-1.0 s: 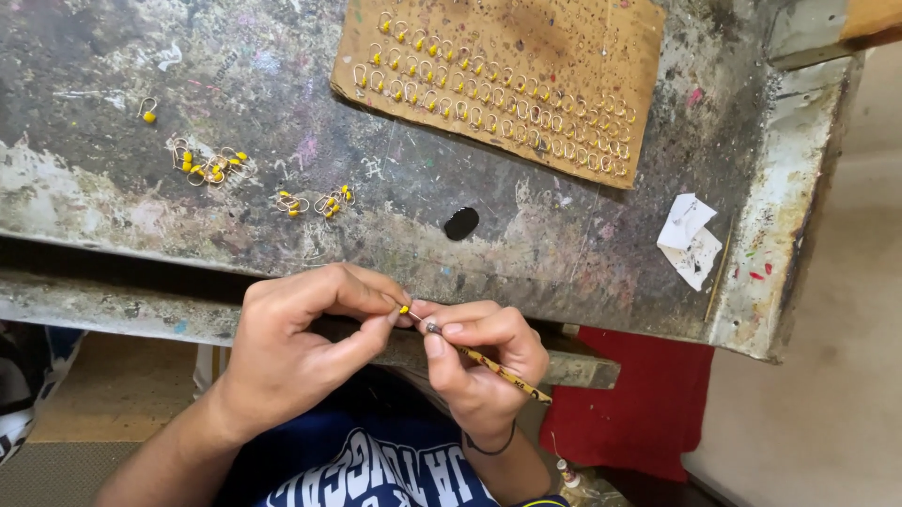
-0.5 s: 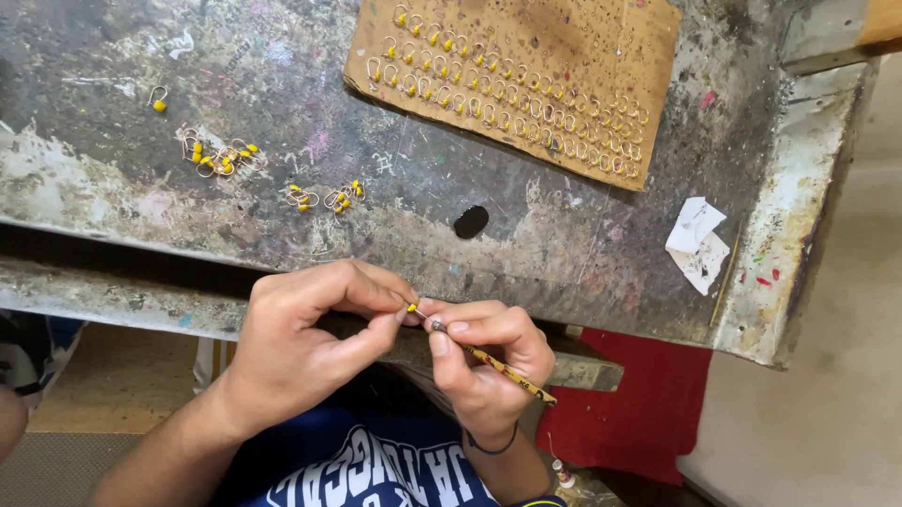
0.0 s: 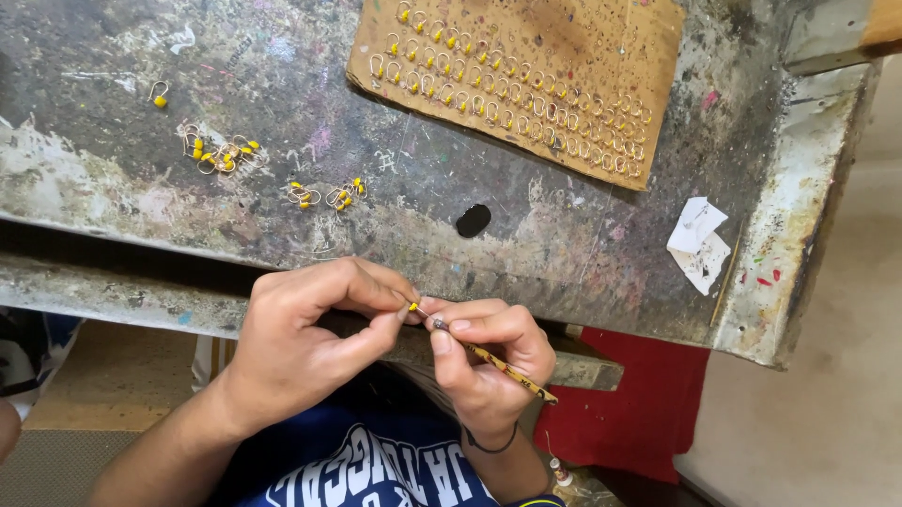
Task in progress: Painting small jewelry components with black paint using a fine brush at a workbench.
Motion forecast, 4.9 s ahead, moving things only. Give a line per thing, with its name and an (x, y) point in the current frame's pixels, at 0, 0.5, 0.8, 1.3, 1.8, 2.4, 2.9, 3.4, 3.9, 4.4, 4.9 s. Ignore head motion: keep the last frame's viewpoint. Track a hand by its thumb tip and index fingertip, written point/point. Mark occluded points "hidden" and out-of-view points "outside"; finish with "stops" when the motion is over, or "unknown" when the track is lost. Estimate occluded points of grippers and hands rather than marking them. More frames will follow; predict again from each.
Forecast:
fine paintbrush with yellow handle: (493, 359) (492, 359) (509, 367) (561, 286) (559, 282) (491, 369) stops
right hand: (438, 330)/(460, 335) (437, 330)/(459, 337) (461, 330)/(482, 335) (521, 249)/(527, 256) (519, 249)/(527, 252) (441, 337)/(470, 345) stops

